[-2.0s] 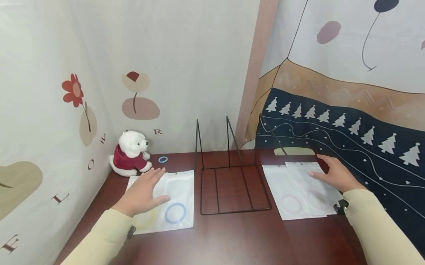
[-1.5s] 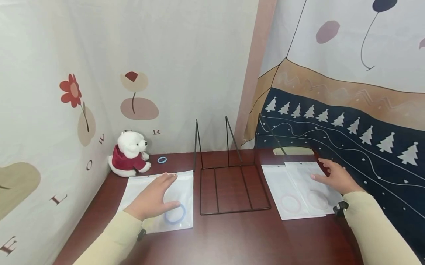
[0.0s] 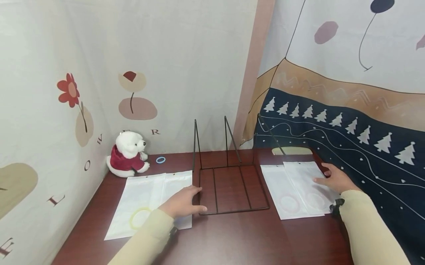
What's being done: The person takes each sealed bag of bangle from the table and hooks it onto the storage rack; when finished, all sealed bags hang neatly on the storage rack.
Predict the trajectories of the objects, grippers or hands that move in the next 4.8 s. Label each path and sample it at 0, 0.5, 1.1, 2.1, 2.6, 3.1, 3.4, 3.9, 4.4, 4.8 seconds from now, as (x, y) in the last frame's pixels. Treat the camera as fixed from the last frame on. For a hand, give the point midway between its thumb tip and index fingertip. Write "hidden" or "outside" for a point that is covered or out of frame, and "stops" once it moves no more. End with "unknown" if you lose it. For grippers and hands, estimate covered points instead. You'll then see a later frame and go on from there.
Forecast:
sealed bag with pale white bangle: (310, 188) (310, 188) (310, 188) (310, 187) (312, 186) (315, 186) (317, 185) (320, 187) stops
right hand: (314, 174) (316, 177) (318, 181) (321, 178) (323, 174) (321, 172) (322, 170) (324, 165) (324, 161) (326, 158)

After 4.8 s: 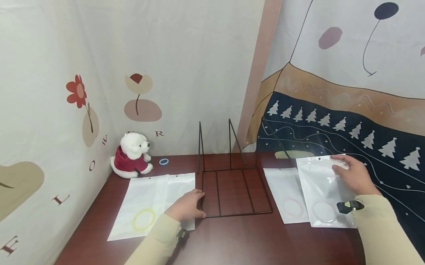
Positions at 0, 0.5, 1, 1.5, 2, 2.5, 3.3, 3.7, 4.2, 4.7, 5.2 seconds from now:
sealed bag with pale white bangle: (325, 191) (325, 190) (321, 188) (315, 186) (306, 186) (297, 187) (290, 186) (289, 185) (287, 183) (283, 180) (278, 179)
right hand: (330, 162) (328, 160) (322, 160) (317, 159) (308, 163) (303, 162) (298, 161) (297, 161) (295, 159) (292, 159) (291, 166)

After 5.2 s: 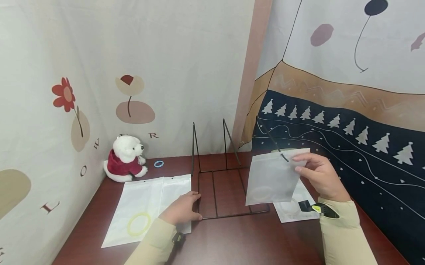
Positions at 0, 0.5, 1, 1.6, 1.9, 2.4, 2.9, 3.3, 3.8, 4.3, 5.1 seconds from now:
sealed bag with pale white bangle: (274, 178) (273, 180) (272, 178) (269, 180) (267, 179) (268, 182) (267, 179) (265, 176) (263, 173) (264, 169) (264, 162)
right hand: (286, 165) (284, 170) (280, 172) (276, 175) (275, 178) (273, 183) (271, 181) (269, 179) (267, 176) (267, 172) (267, 167)

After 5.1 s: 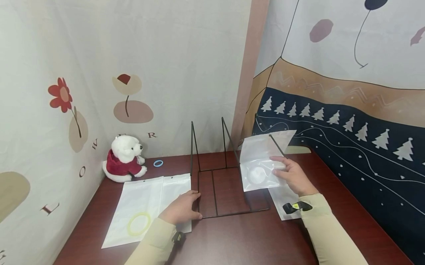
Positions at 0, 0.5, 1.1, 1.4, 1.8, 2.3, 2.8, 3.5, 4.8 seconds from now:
sealed bag with pale white bangle: (264, 160) (262, 153) (260, 148) (261, 147) (260, 147) (260, 144) (260, 141) (256, 141) (256, 141)
right hand: (266, 165) (266, 162) (266, 159) (267, 157) (266, 157) (266, 158) (269, 158) (286, 155) (290, 172)

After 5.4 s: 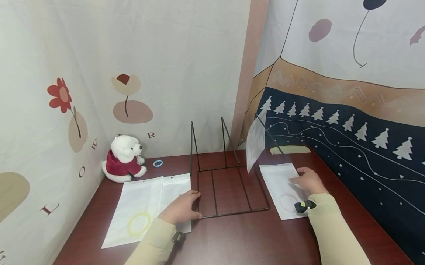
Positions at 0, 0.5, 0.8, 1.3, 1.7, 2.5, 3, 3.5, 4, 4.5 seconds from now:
right hand: (290, 177) (290, 181) (291, 181) (291, 182) (291, 182) (290, 176) (290, 169) (288, 170) (289, 165) (289, 165)

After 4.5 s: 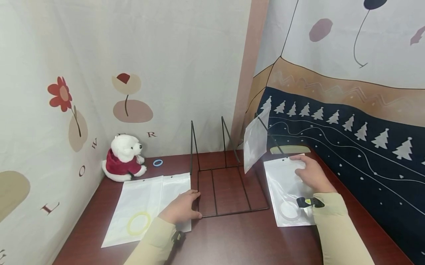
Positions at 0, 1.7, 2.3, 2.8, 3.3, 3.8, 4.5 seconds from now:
sealed bag with pink bangle: (289, 191) (283, 195) (275, 195) (264, 191) (253, 192) (248, 191) (243, 190)
right hand: (289, 165) (281, 165) (273, 167) (268, 169) (258, 170) (254, 170) (248, 169)

